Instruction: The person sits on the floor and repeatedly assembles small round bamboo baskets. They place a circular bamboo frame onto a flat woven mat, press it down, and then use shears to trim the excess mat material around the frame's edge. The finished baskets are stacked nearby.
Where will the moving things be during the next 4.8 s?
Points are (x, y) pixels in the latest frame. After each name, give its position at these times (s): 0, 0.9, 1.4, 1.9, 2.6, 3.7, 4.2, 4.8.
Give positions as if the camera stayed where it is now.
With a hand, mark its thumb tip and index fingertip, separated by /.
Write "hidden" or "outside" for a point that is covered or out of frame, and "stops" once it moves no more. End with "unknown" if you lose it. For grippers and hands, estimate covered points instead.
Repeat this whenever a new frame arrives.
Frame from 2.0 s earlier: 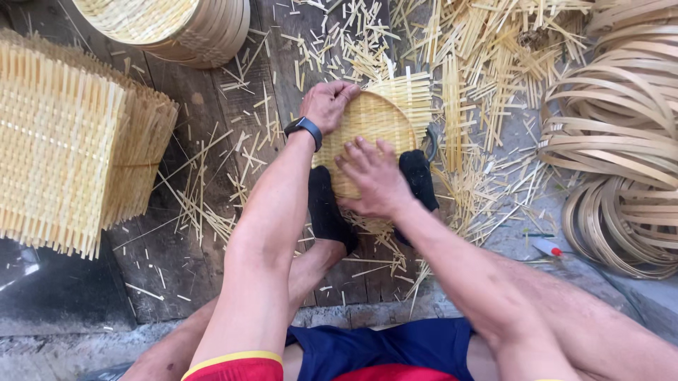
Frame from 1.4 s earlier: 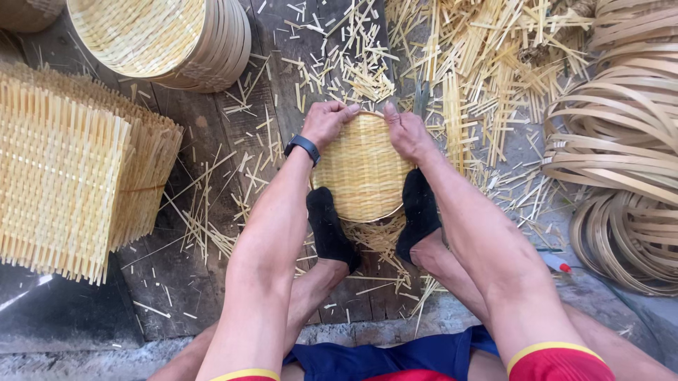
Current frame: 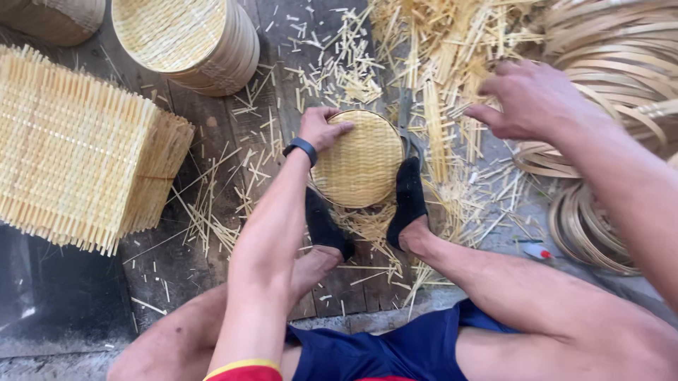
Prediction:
round woven bamboo basket: (356, 159) (339, 179) (340, 170) (347, 169) (348, 171) (355, 172) (347, 172) (349, 175)
round wooden mold with handle: hidden (339, 177) (341, 168) (347, 167) (350, 170) (356, 171) (348, 172) (350, 174)
large metal shears: (407, 129) (419, 143) (441, 147) (423, 162) (413, 153) (402, 145) (405, 147) (416, 151)
left hand: (351, 126)/(342, 114) (361, 178)/(297, 162) (362, 179)/(321, 140) (368, 186)/(332, 139) (364, 194)/(354, 142) (357, 196)/(357, 140) (355, 203)/(363, 148) (368, 186)/(324, 148)
right hand: (471, 114)/(486, 95) (424, 172)/(435, 158) (411, 168)/(413, 175) (413, 177)/(438, 171) (421, 154)/(435, 152) (426, 153)/(435, 141) (418, 149)/(432, 144) (421, 168)/(442, 143)

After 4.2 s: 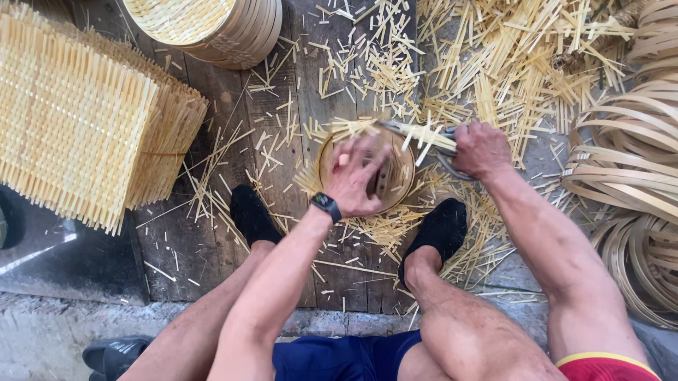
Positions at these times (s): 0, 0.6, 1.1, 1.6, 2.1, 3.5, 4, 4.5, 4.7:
round woven bamboo basket: (367, 169) (368, 170) (369, 168) (368, 170) (366, 169) (374, 178) (375, 178) (376, 177) (376, 159)
round wooden mold with handle: (368, 169) (369, 169) (370, 168) (369, 171) (368, 167) (373, 181) (374, 180) (375, 177) (375, 157)
large metal shears: (434, 139) (447, 148) (433, 138) (418, 137) (424, 137) (491, 100) stops
left hand: (371, 202)/(389, 145) (388, 184)/(343, 137) (383, 197)/(371, 132) (366, 202)/(392, 147) (362, 185)/(372, 134) (365, 131)/(361, 130) (350, 130)/(344, 124) (333, 170)/(328, 168) (337, 183)/(343, 183)
right hand: (449, 143)/(465, 139) (450, 167)/(478, 142) (448, 149)/(470, 142) (447, 156)/(455, 139) (446, 140)/(459, 138) (414, 161)/(419, 155) (415, 168)/(423, 165) (417, 180)/(419, 180) (417, 184)/(412, 182)

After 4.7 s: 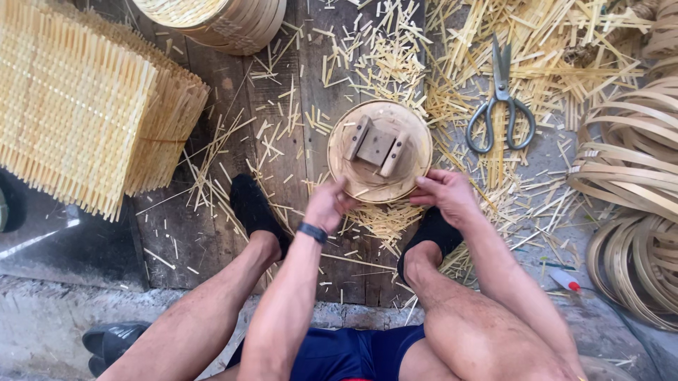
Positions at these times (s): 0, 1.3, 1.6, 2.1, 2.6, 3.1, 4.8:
round woven bamboo basket: (379, 151) (394, 139) (353, 141) (341, 133) outside outside outside
round wooden mold with handle: (378, 149) (405, 151) (476, 148) (501, 152) (503, 147) (502, 147) hidden
square woven bamboo mat: (64, 106) (64, 106) (64, 106) (64, 106) (64, 106) (64, 106) (347, 91)
left hand: (338, 175)/(344, 175) (359, 152)/(363, 133) (299, 117)/(308, 143) (373, 172)/(378, 156) (203, 9)/outside (212, 5)/outside (326, 185)/(339, 161)
right hand: (420, 178)/(415, 176) (424, 156)/(409, 138) (498, 157)/(484, 134) (480, 161)/(521, 137) (483, 156)/(525, 130) (484, 155)/(526, 131) (463, 142)/(438, 139)

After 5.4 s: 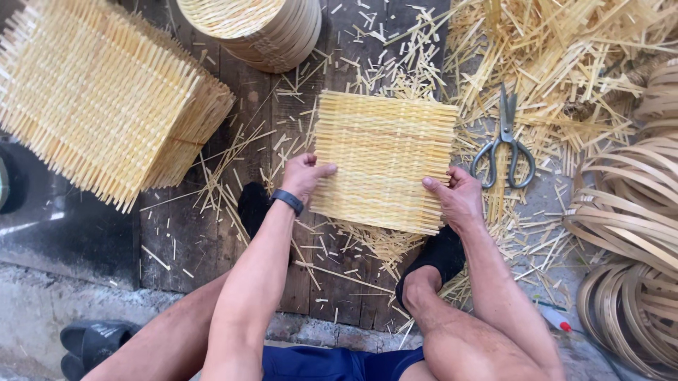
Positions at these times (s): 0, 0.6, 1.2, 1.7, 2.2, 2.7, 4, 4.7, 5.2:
thin bamboo hoop: hidden hidden hidden hidden hidden hidden outside (490, 267) (431, 180)
bundle of bamboo hoops: (625, 206) (625, 206) (630, 192) outside outside outside outside outside hidden
left hand: (336, 165)/(327, 155) (323, 155)/(302, 137) (291, 143)/(277, 132) (294, 141)/(281, 130) (305, 141)/(294, 131) (301, 140)/(292, 130) (504, 127)/(533, 103) (417, 124)/(416, 198) (343, 129)/(375, 147)
right hand: (425, 181)/(431, 171) (601, 206)/(625, 205) (636, 217)/outside outside unknown

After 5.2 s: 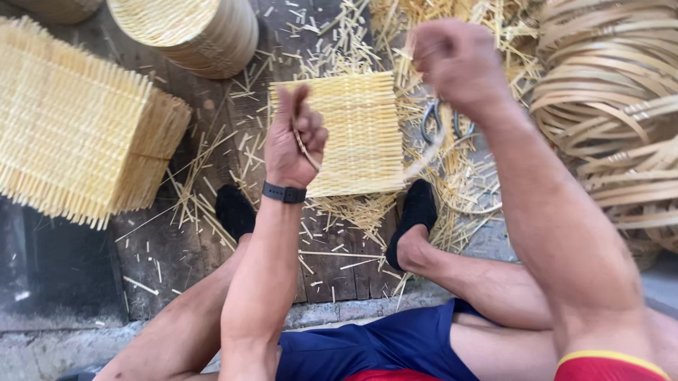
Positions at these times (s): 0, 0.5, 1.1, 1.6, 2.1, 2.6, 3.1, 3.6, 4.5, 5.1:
thin bamboo hoop: (366, 116) (343, 140) (335, 127) (338, 135) (338, 139) (338, 138) (340, 135) (343, 134) (342, 131) (343, 143)
left hand: (281, 90)/(313, 102) (280, 87)/(282, 112) (279, 123)/(280, 120) (291, 145)/(285, 138) (293, 149)/(287, 143) (292, 149)/(288, 145) (323, 104)/(317, 90) (331, 94)/(330, 87) (330, 89)/(330, 89) (338, 91)/(330, 104)
right hand: (398, 55)/(398, 56) (400, 84)/(400, 114) (385, 118)/(390, 113) (385, 125)/(386, 118) (386, 127)/(386, 121) (384, 130)/(387, 123) (328, 193)/(325, 135) (333, 185)/(322, 146) (320, 186)/(319, 145) (356, 96)/(358, 103)

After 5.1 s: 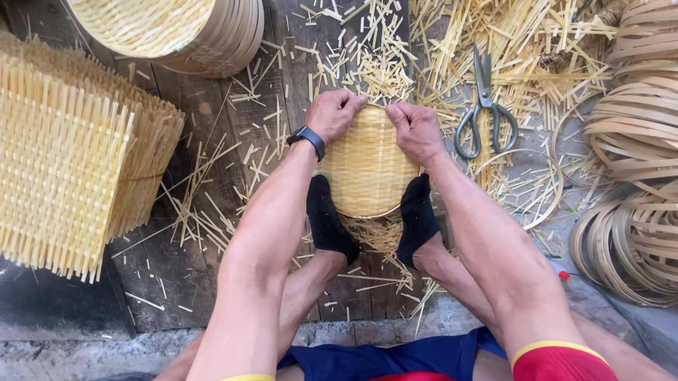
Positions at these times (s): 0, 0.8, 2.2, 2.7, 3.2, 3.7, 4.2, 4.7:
round wooden mold with handle: hidden hidden (386, 142) (352, 183) (364, 179) (366, 180) stops
large metal shears: (485, 105) (485, 105) (485, 105) (474, 113) (451, 168) (434, 149) (421, 146) (416, 143)
square woven bamboo mat: (368, 161) (367, 159) (390, 154) (355, 185) (365, 182) stops
thin bamboo hoop: (368, 161) (367, 159) (388, 155) (353, 186) (363, 182) stops
left hand: (365, 97)/(353, 109) (361, 88)/(351, 92) (367, 184)/(371, 170) (375, 192)/(311, 166) (385, 201)/(354, 143) (382, 205)/(365, 152) (369, 216)/(381, 159) (372, 203)/(349, 151)
right hand: (388, 106)/(389, 112) (396, 89)/(388, 101) (524, 167)/(531, 160) (463, 157)/(486, 136) (446, 183)/(469, 167) (447, 152)/(462, 145) (439, 154)/(458, 145) (443, 150)/(454, 141)

